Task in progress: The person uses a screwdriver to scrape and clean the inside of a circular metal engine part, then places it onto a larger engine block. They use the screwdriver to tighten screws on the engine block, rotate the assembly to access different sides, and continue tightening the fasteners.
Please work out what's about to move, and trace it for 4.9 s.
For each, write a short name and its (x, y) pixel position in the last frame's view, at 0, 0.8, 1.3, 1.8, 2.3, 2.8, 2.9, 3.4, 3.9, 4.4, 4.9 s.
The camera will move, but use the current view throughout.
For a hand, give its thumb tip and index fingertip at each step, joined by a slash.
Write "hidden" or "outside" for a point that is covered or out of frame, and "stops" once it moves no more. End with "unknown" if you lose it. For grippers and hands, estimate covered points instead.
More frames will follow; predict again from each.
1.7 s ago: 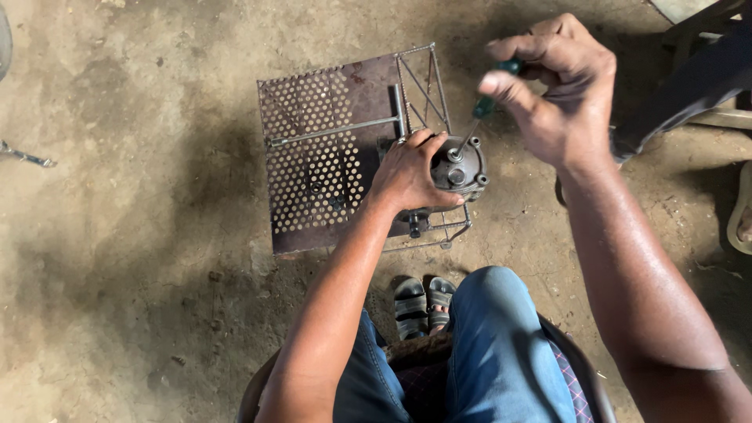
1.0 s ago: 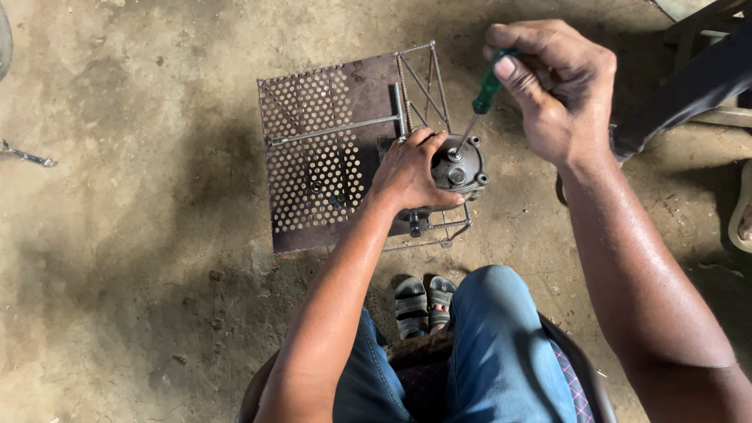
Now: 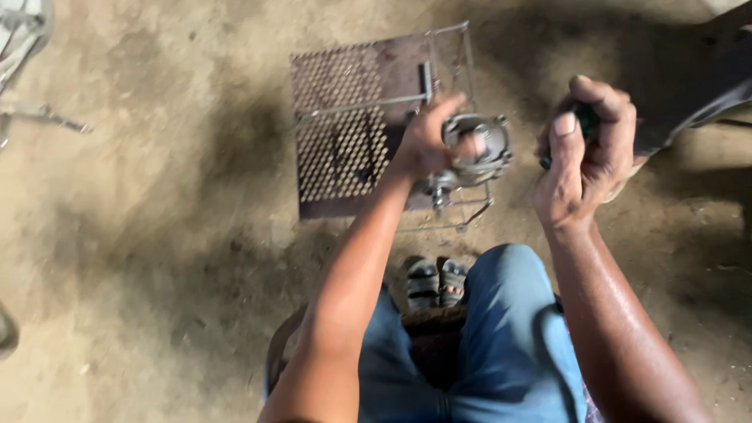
green-handled screwdriver: (580, 125) hidden hidden (421, 244) (426, 231) (407, 189) (413, 149) (452, 113) stops
dark steel bolt: (359, 178) (359, 178) (357, 180) (374, 215) (399, 227) (536, 133) (554, 124) (526, 145) (518, 146) (519, 147) (513, 148)
left hand: (476, 139)/(457, 95) (367, 178)/(351, 177) (359, 181)/(343, 182) (358, 215)/(363, 203) (385, 237)/(390, 231) (430, 198)/(413, 200) (435, 159)/(412, 164) (462, 171)/(447, 99) (456, 171)/(448, 118) stops
right hand: (569, 117)/(578, 98) (381, 300)/(376, 284) (387, 281)/(383, 261) (404, 242)/(397, 220) (399, 234)/(406, 232) (529, 140)/(544, 131) (548, 123)/(550, 109) (522, 154)/(526, 143) (516, 154)/(516, 141) (523, 154)/(516, 139) (512, 158)/(511, 143)

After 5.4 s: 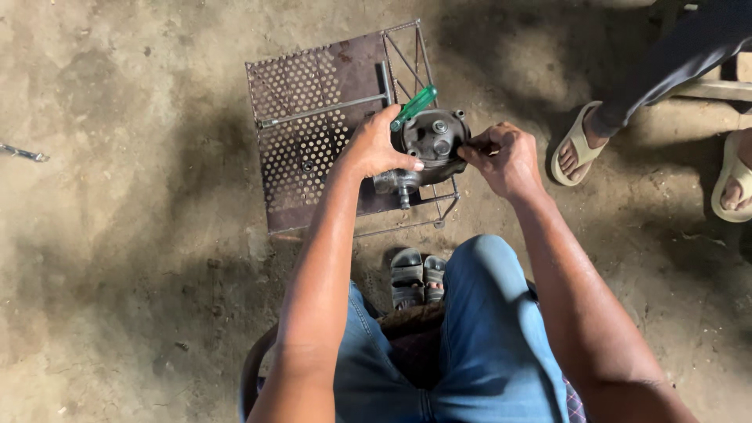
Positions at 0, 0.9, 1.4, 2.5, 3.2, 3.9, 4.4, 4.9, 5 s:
green-handled screwdriver: (407, 113) (403, 111) (403, 112) (302, 184) (322, 187) (368, 181) (346, 154) stops
dark steel bolt: hidden hidden hidden hidden (303, 173) (398, 173) (470, 133) (475, 129) (469, 122)
left hand: (416, 167)/(401, 111) (413, 167)/(400, 113) (414, 167)/(401, 120) (317, 181)/(306, 187) (322, 194)/(311, 182) (388, 182)/(375, 183) (348, 165)/(338, 159) (350, 149)/(340, 145) (376, 139)/(356, 121)
right hand: (463, 153)/(472, 142) (471, 158)/(470, 142) (470, 154)/(470, 145) (467, 149)/(469, 138) (469, 152)/(472, 140) (413, 186)/(401, 158) (465, 140)/(469, 128) (468, 136)/(471, 123) (471, 127)/(471, 114)

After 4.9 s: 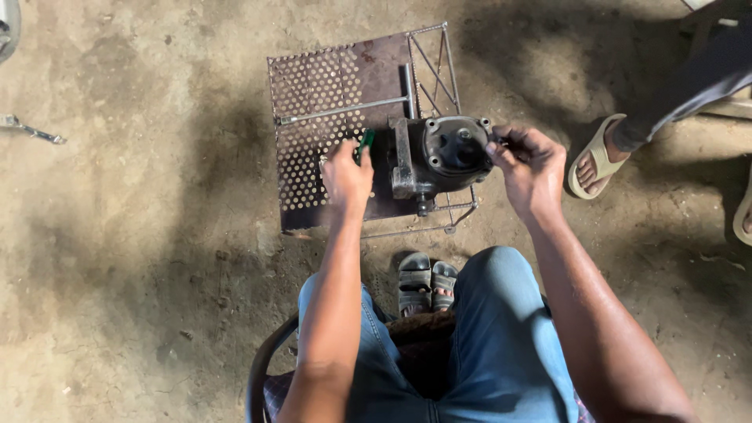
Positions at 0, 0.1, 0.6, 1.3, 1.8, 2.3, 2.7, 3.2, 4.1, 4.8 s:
green-handled screwdriver: (362, 150) (366, 152) (356, 166) (356, 166) (356, 166) (356, 166) (356, 166) (356, 166) (356, 166) (354, 136)
dark steel bolt: (498, 140) (493, 133) (436, 113) (421, 117) (429, 120) stops
left hand: (366, 150)/(357, 146) (395, 143)/(375, 123) (449, 185)/(424, 115) (428, 109)/(421, 109) (434, 121)/(432, 115) (431, 123)/(425, 116) (435, 120)/(422, 113) (436, 121)/(422, 117) (436, 117)/(430, 114) (360, 142)/(348, 139)
right hand: (490, 147)/(494, 134) (495, 138)/(496, 125) (441, 122)/(437, 106) (445, 185)/(474, 113) (444, 177)/(466, 116) (442, 178)/(463, 115) (445, 179)/(463, 117) (485, 136)/(491, 117) (481, 142)/(486, 121) (488, 137)/(490, 121)

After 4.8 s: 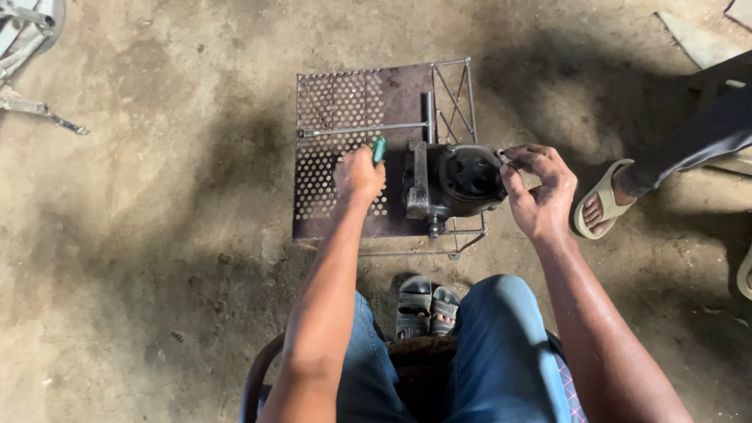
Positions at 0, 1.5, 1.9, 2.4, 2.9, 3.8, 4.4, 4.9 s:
green-handled screwdriver: (377, 155) (514, 121) (520, 117) (509, 110) (516, 114) hidden hidden (513, 226)
left hand: (381, 162)/(369, 158) (455, 150)/(449, 146) (455, 149)/(449, 144) (456, 148)/(449, 144) (451, 149)/(450, 143) (451, 151)/(443, 143) (447, 150)/(447, 140) (481, 204)/(464, 130)
right hand: (509, 169)/(512, 154) (517, 95)/(528, 70) (528, 79)/(540, 60) (524, 72)/(530, 58) (529, 76)/(540, 54) (423, 282)/(401, 267) (435, 276)/(408, 259) (516, 215)/(513, 210)

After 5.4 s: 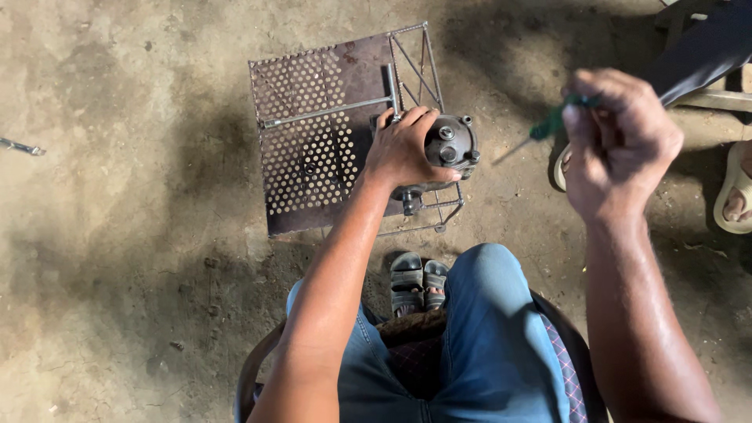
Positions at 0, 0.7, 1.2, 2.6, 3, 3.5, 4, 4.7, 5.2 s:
green-handled screwdriver: (544, 129) (545, 108) (499, 157) (479, 46) (468, 78) (466, 71) stops
right hand: (575, 99)/(575, 88) (566, 71)/(542, 66) (469, 158)/(488, 154) (493, 31)/outside outside/(479, 35) (451, 31)/(469, 6) (476, 27)/(472, 2) (471, 24)/(480, 8) (481, 29)/(485, 7)

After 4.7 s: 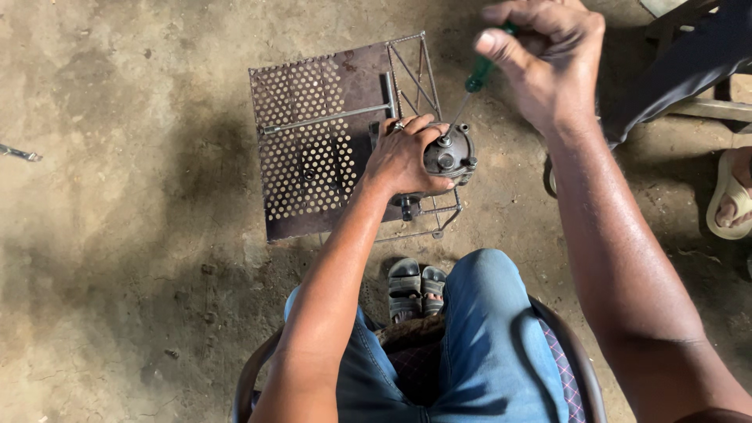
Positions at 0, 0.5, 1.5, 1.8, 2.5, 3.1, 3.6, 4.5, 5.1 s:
green-handled screwdriver: (476, 81) (472, 81) (536, 83) (529, 138) (505, 171) (505, 169) (507, 168) hidden hidden
left hand: (447, 190)/(442, 127) (448, 193)/(443, 130) (436, 132)/(426, 120) (424, 125)/(416, 125) (416, 130)/(420, 120) (419, 132)/(418, 126) (416, 133)/(419, 123) (415, 129)/(417, 119) (309, 141)/(310, 136)
right hand: (477, 35)/(486, 20) (487, 40)/(491, 19) (576, 33)/(571, 25) (499, 137)/(500, 129) (469, 167)/(484, 162) (472, 167)/(485, 165) (481, 162)/(483, 153) (435, 276)/(400, 256) (433, 278)/(399, 257)

